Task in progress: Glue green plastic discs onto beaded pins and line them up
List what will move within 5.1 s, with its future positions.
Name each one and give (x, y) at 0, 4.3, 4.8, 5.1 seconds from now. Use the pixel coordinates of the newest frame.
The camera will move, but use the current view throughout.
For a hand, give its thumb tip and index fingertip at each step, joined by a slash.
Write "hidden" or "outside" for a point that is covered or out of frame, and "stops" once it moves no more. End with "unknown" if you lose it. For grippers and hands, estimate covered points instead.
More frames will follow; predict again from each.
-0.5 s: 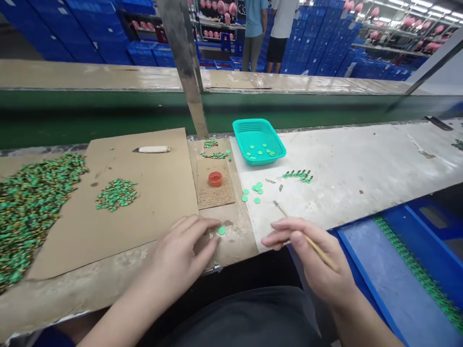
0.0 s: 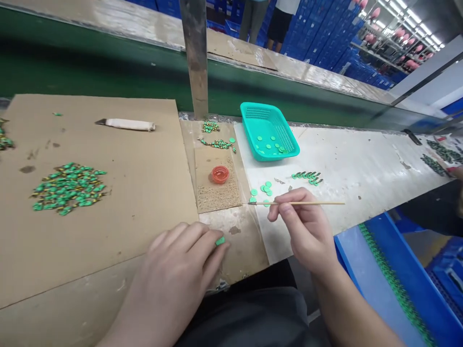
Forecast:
thin wooden glue brush: (297, 203) (266, 237) (271, 218) (246, 141)
right hand: (279, 203)/(276, 206) (222, 236)/(231, 253) (232, 226)/(231, 238) (218, 153)/(227, 173)

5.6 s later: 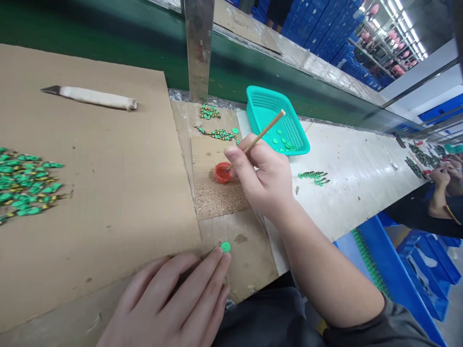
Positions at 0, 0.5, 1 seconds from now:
thin wooden glue brush: (257, 139) (290, 145) (295, 251)
right hand: (224, 147)/(242, 174) (246, 156)/(249, 183) (244, 258)/(248, 269)

